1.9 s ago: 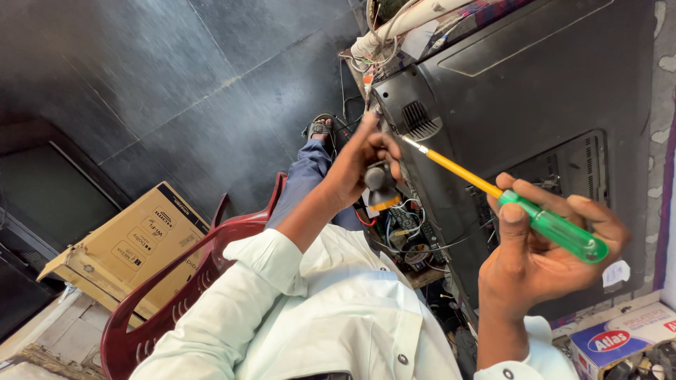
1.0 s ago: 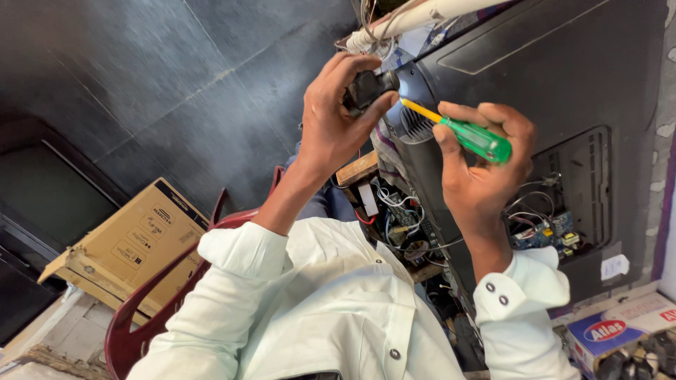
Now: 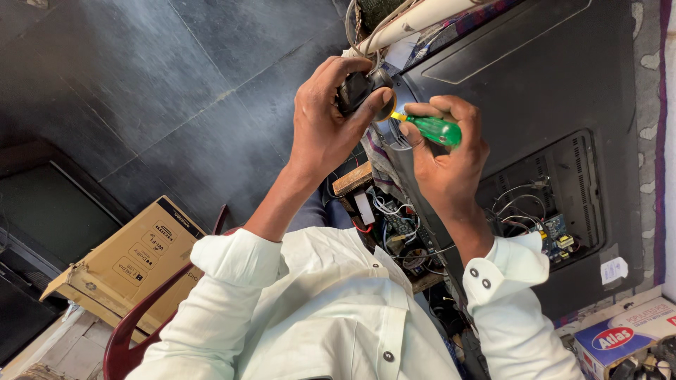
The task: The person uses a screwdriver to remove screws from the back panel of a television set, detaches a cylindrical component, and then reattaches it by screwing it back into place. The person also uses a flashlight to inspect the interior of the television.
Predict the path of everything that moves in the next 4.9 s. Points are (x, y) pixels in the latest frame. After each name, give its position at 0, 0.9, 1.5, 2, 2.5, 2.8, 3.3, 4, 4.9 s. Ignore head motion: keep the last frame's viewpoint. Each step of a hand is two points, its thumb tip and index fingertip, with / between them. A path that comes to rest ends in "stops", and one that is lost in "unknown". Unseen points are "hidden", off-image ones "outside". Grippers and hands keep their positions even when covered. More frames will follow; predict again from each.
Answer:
green-handled screwdriver with yellow shaft: (418, 122) (405, 109) (405, 120) (397, 119) (395, 124) (382, 127) (401, 108) (406, 113) (401, 116)
black flashlight with orange rim: (363, 95) (344, 109) (349, 110) (348, 150) (364, 135) (366, 135) (345, 111) (371, 122) (364, 125)
left hand: (389, 92)/(369, 65) (367, 108)/(348, 83) (369, 110)/(352, 85) (355, 96)/(355, 118) (367, 92)/(375, 100) (367, 92)/(375, 100) (348, 115)/(337, 86) (375, 134)/(381, 97) (356, 147)/(371, 104)
right hand: (402, 125)/(434, 102) (385, 112)/(408, 85) (388, 123)/(418, 96) (386, 122)/(407, 88) (385, 125)/(419, 98) (385, 134)/(399, 110) (397, 117)/(421, 78) (388, 119)/(422, 85) (379, 117)/(414, 95)

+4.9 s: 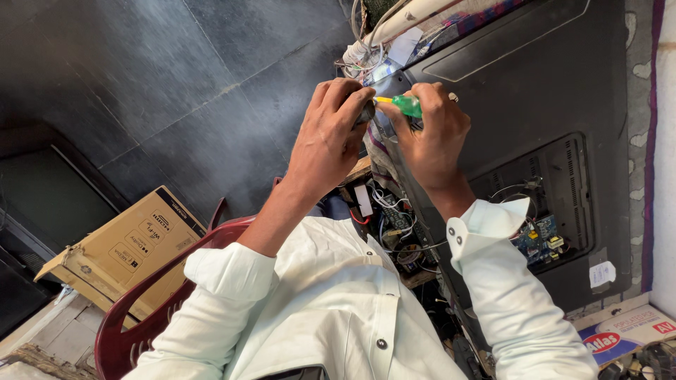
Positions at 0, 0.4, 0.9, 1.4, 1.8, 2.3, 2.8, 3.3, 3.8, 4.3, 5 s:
green-handled screwdriver with yellow shaft: (399, 102) (401, 100) (392, 95) (398, 101) (393, 93) (388, 95) (392, 93) (392, 95) (395, 101) (401, 102) (376, 112)
black flashlight with orange rim: (364, 111) (359, 114) (358, 117) (361, 119) (361, 116) hidden hidden hidden (348, 127) (359, 135) hidden
left hand: (356, 132)/(372, 90) (356, 131)/(366, 91) (356, 135)/(367, 96) (354, 138)/(370, 101) (377, 118)/(367, 107) (373, 112)/(376, 99) (376, 107)/(382, 94) (376, 111)/(383, 95) (365, 109)/(363, 87) (367, 85)/(373, 92) (359, 87)/(364, 91)
right hand: (379, 103)/(413, 82) (391, 104)/(408, 76) (377, 101)/(399, 75) (376, 104)/(408, 73) (376, 97)/(399, 66) (366, 101)/(380, 62) (367, 101)/(392, 56) (362, 107)/(383, 66) (375, 103)/(396, 68) (386, 104)/(412, 91) (390, 114)/(404, 101)

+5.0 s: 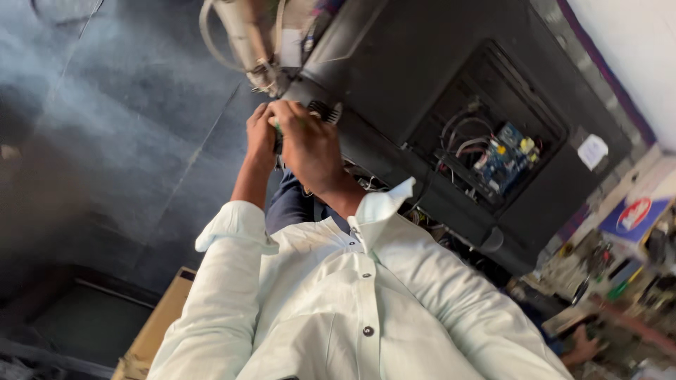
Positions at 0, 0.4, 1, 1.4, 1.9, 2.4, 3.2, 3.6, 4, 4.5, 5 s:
green-handled screwdriver with yellow shaft: (277, 122) (286, 123) (517, 297) (543, 283) (570, 233) (564, 243) stops
black flashlight with orange rim: hidden hidden (396, 178) (532, 206) (573, 248) (567, 294) (553, 270) hidden hidden hidden hidden
black television back panel: (465, 106) (465, 106) (465, 106) (465, 106) (465, 106) (465, 106) (465, 106) (465, 106) (465, 106) (468, 119) (485, 134)
left hand: (272, 105)/(278, 105) (264, 102)/(271, 106) (396, 151)/(409, 170) (544, 183)/(545, 203) (590, 231)/(578, 244) (578, 276)/(560, 275) outside outside (584, 206)/(562, 186) (343, 146)/(356, 146) (336, 153)/(345, 138)
right hand: (277, 120)/(275, 105) (300, 128)/(321, 103) (551, 296)/(572, 292) (574, 270)/(606, 270) (586, 239)/(609, 240) (567, 301)/(572, 296) (558, 278)/(550, 277) (597, 319)/(586, 317) (520, 273)/(515, 266) (518, 264)/(518, 259) (545, 295)/(542, 283)

